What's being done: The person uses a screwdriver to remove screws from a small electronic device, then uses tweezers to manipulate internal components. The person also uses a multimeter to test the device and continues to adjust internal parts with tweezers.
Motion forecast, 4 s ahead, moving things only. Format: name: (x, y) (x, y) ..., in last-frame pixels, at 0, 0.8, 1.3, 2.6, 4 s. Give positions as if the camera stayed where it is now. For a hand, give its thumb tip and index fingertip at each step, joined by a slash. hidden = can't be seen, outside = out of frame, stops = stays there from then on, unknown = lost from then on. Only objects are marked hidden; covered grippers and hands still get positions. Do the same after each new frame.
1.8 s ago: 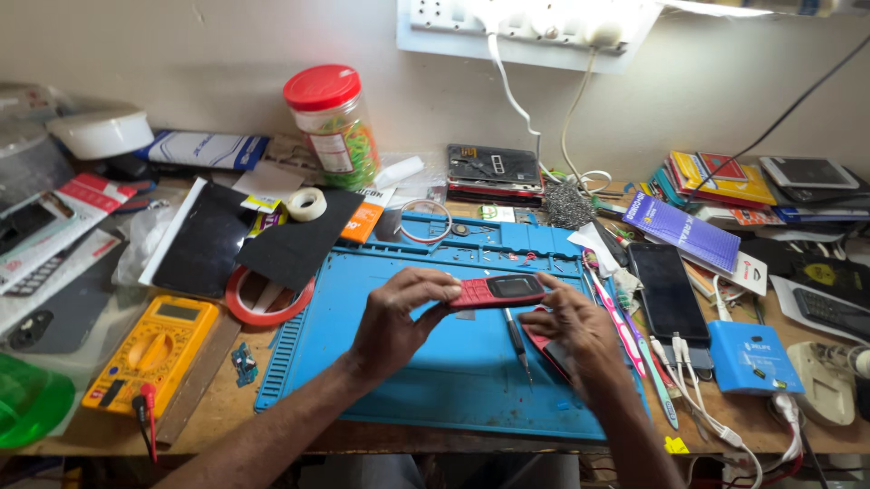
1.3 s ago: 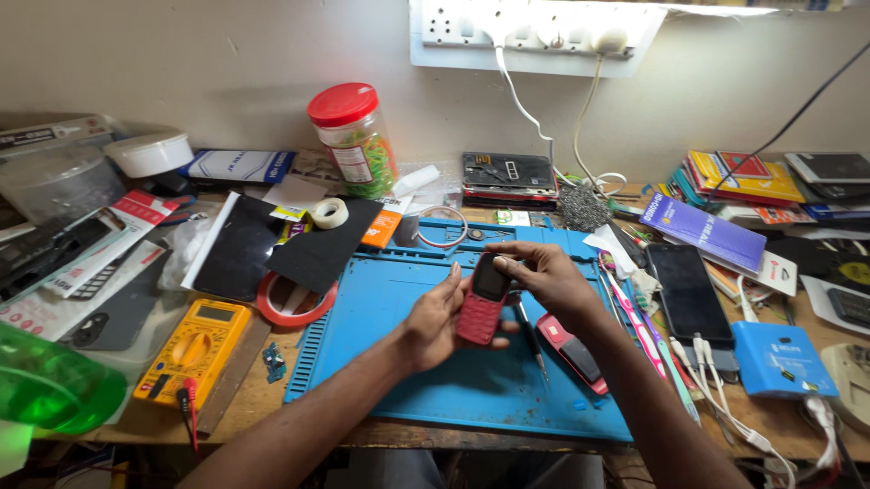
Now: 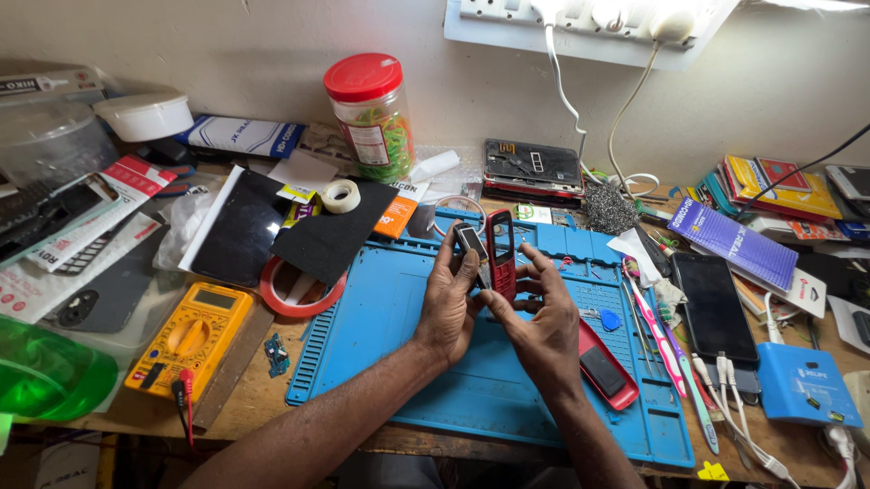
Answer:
phone inner body with screen and circuit board: (474, 255) (466, 262) (482, 276) (470, 282) (496, 312)
red phone front housing with keypad: (502, 255) (561, 253) (615, 326) (598, 266) (587, 263)
red phone back cover with dark insert: (601, 365) (601, 365) (601, 365) (592, 267) hidden
metal tweezers: (639, 326) (639, 326) hidden hidden (654, 310)
left hand: (467, 252)/(460, 223) (450, 247)/(449, 217) (443, 244)/(464, 229) (447, 248)/(455, 229) (517, 304)/(505, 265)
right hand: (484, 297)/(523, 244) (573, 279)/(560, 251) (639, 343)/(640, 312) (589, 290)/(617, 255) (635, 331)/(643, 304)

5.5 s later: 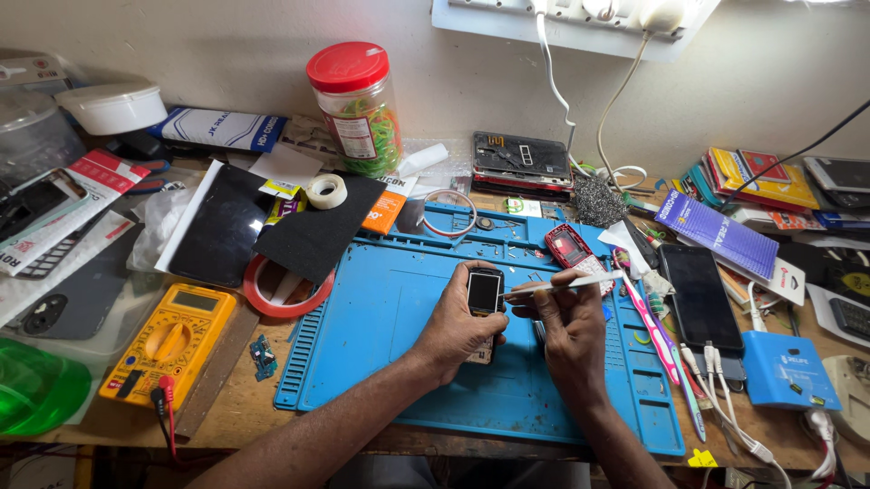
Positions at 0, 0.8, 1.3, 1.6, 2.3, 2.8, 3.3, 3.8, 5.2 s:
phone inner body with screen and circuit board: (483, 314) (483, 315) (483, 316) (483, 315) (482, 314) (486, 313) (492, 316) (491, 320) (501, 323)
metal tweezers: (564, 285) (518, 329) (548, 318) (547, 300) (537, 330) (566, 317) (572, 300) (579, 282) (597, 283)
left hand: (504, 324)/(495, 279) (513, 321)/(491, 276) (503, 328)/(490, 281) (503, 329)/(489, 279) (503, 327)/(492, 277) (504, 323)/(496, 274) (509, 330)/(503, 281) (506, 337)/(503, 291) (526, 338)/(519, 282)
right hand: (542, 294)/(554, 281) (511, 322)/(516, 311) (515, 314)/(525, 303) (518, 309)/(529, 299) (515, 317)/(526, 309) (544, 314)/(556, 304) (541, 298)/(557, 288) (550, 289)/(560, 282) (579, 297)/(577, 288)

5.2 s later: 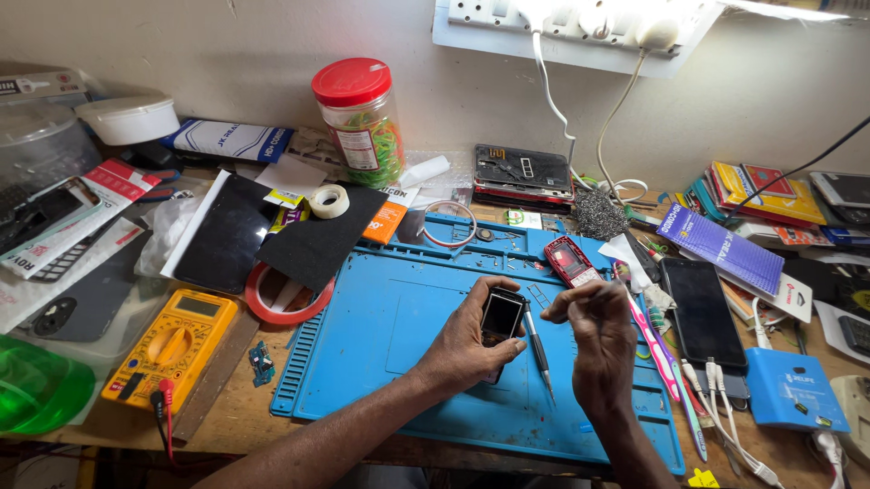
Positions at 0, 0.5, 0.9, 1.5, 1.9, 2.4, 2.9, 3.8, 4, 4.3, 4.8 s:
phone inner body with screen and circuit board: (499, 330) (491, 336) (491, 335) (485, 348) (466, 358) stops
metal tweezers: (594, 292) (512, 310) (516, 414) (600, 360) (584, 344) (543, 322) (584, 328) (515, 337) (514, 358) (515, 299) (549, 335)
left hand: (523, 346)/(518, 290) (478, 287)/(506, 272) (460, 278)/(500, 278) (482, 372)/(506, 322) (462, 385)/(469, 333) (462, 390)/(461, 345) (490, 353)/(483, 353) (470, 395)/(464, 347) stops
right hand: (575, 305)/(574, 297) (497, 341)/(509, 288) (506, 397)/(509, 372) (579, 346)/(565, 339) (555, 353)/(561, 338) (520, 334)/(520, 326) (554, 337)/(555, 327) (493, 346)/(504, 333) (487, 353)/(492, 344) (493, 313)/(496, 315) (526, 340)/(532, 331)

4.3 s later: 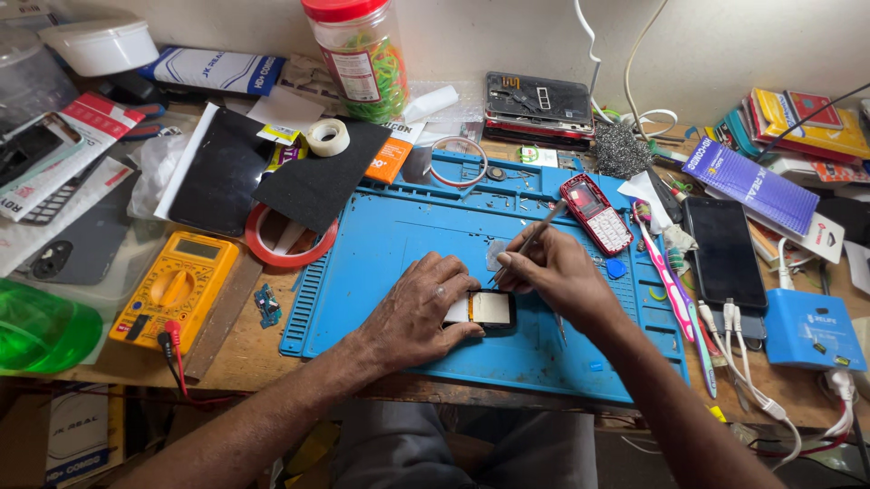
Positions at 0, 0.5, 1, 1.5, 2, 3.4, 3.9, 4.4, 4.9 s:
metal tweezers: (530, 240) (565, 279) (554, 289) (551, 260) (591, 321) (577, 370) (583, 364) (565, 346) (562, 357)
left hand: (478, 338)/(476, 291) (475, 337)/(477, 290) (475, 336)/(476, 292) (478, 341)/(475, 296) (474, 334)/(476, 290) (473, 333)/(484, 315) (477, 335)/(493, 309) (481, 334)/(488, 279) (478, 332)/(484, 279)
right hand: (505, 256)/(509, 258) (540, 283)/(547, 275) (526, 295)/(539, 284) (528, 271)/(531, 267) (545, 318)/(542, 306) (539, 352)/(540, 333) (544, 345)/(545, 327) (527, 341)/(528, 320) (524, 345)/(525, 324)

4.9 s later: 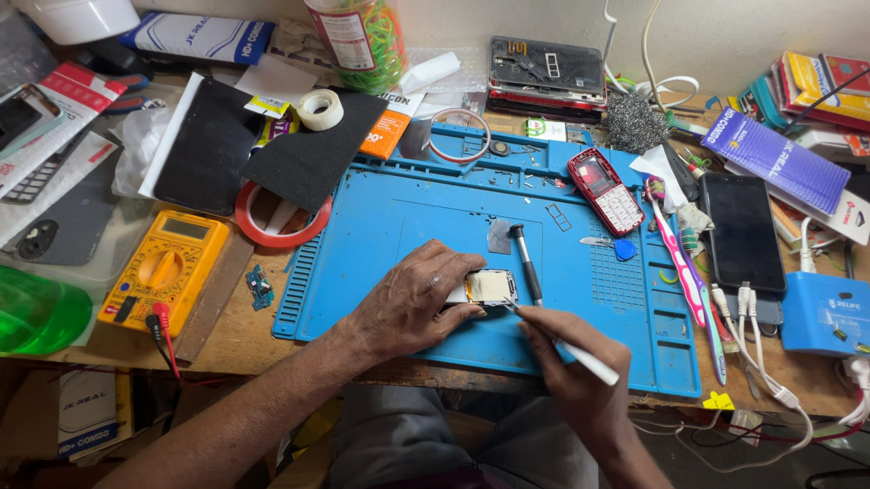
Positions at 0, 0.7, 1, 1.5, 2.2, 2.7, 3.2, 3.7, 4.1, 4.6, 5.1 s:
phone inner body with screen and circuit board: (477, 289) (477, 288) (475, 288) (475, 288) (480, 291) (472, 347) (478, 294) (476, 272) (486, 266) (494, 252) (492, 256)
metal tweezers: (564, 345) (579, 337) (579, 331) (554, 361) hidden hidden hidden (576, 329) (598, 277) (634, 194) (579, 226)
black and silver precision screwdriver: (529, 272) (529, 272) (529, 272) (529, 272) (529, 272) (529, 272) (529, 272) (529, 272) (591, 262) (578, 209) (578, 209)
left hand: (478, 319)/(484, 264) (480, 316)/(479, 267) (479, 319)/(481, 264) (477, 317)/(482, 265) (484, 320)/(487, 261) (472, 382)/(477, 326) (479, 328)/(483, 266) (477, 299)/(479, 251) (483, 292)/(487, 241) (490, 281)/(496, 230) (489, 283)/(497, 232)
right hand: (525, 332)/(526, 310) (541, 322)/(541, 302) (534, 321)/(532, 302) (523, 337)/(517, 311) (493, 414)/(487, 410) (479, 416)/(476, 408) (488, 453)/(485, 437) (565, 349)/(574, 320) (616, 282)/(609, 268) (637, 182)/(598, 190) (546, 234)/(551, 220)

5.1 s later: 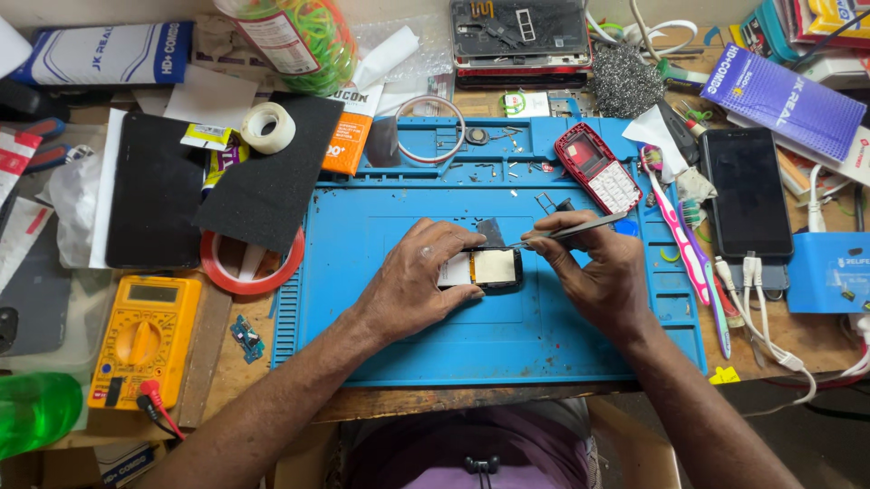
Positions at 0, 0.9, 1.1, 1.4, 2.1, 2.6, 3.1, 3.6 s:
metal tweezers: (571, 230) (566, 239) (559, 246) (549, 264) (553, 200) (584, 235) (586, 288) (585, 297)
right hand: (535, 241)/(539, 225) (530, 248)/(544, 235) (525, 251)/(537, 239) (520, 254)/(528, 245) (534, 204)/(536, 207) (559, 243)/(559, 233) (547, 292)/(550, 280) (541, 299)/(547, 284)

